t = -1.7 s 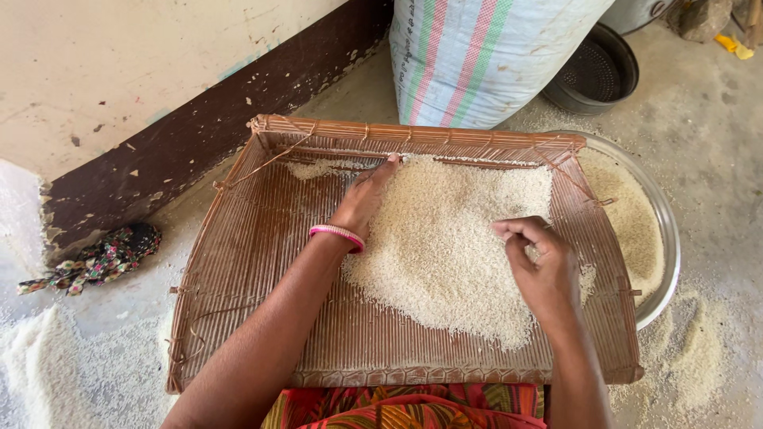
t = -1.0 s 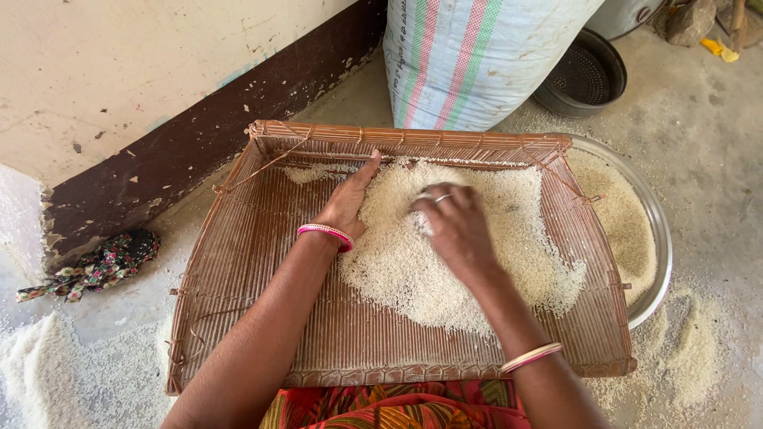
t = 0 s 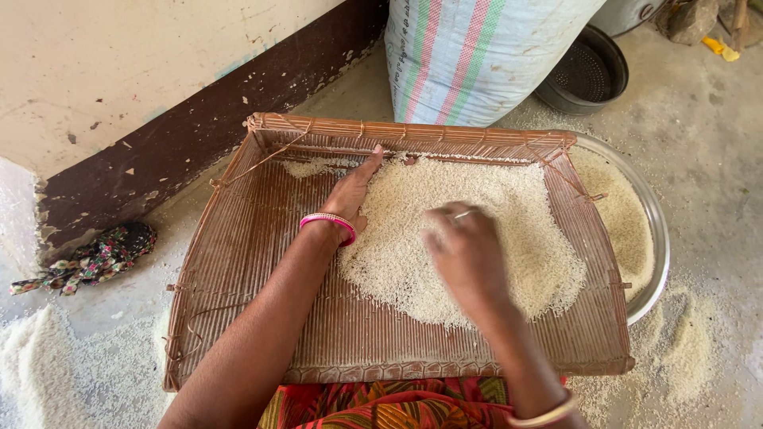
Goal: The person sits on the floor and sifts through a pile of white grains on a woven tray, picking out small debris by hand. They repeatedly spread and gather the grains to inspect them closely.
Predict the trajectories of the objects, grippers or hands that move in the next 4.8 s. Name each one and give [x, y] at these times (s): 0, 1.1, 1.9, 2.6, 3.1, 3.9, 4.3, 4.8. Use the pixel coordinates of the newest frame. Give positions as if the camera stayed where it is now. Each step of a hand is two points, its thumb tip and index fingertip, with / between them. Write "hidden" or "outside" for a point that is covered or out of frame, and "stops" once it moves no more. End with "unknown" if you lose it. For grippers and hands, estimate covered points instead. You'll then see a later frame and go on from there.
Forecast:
left hand: [379, 148]/[369, 159] [385, 153]/[392, 172] [390, 164]/[402, 174] [391, 166]/[401, 175] [393, 165]/[404, 175] [390, 161]/[405, 177] [393, 163]/[412, 170] [393, 161]/[411, 169]
right hand: [425, 231]/[424, 218] [432, 217]/[429, 199] [505, 275]/[499, 268] [512, 266]/[508, 258] [698, 226]/[683, 220] [459, 254]/[492, 223] [379, 253]/[388, 225] [488, 230]/[481, 190]

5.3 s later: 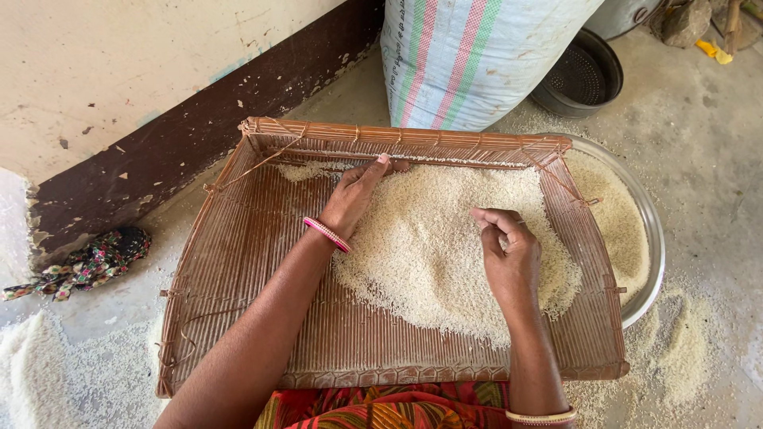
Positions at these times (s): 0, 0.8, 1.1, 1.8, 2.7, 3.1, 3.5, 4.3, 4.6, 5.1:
left hand: [382, 159]/[405, 170] [380, 153]/[404, 165] [383, 151]/[378, 160] [374, 155]/[400, 163] stops
right hand: [483, 225]/[475, 215] [452, 215]/[471, 186] [398, 219]/[421, 182] [445, 257]/[444, 225] [487, 199]/[487, 172] [496, 269]/[489, 264] [490, 294]/[486, 284] [488, 293]/[490, 290] [495, 286]/[494, 278] [662, 235]/[652, 227]

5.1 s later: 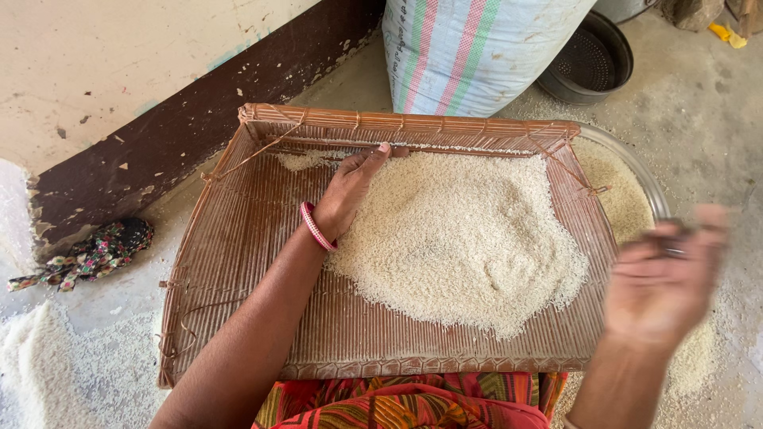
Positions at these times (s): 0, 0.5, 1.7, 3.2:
left hand: [383, 147]/[406, 155] [375, 142]/[402, 155] [436, 167]/[440, 174] [342, 164]/[354, 155]
right hand: [684, 228]/[673, 220] [519, 219]/[533, 196] [500, 178]/[468, 195] [454, 231]/[447, 189]

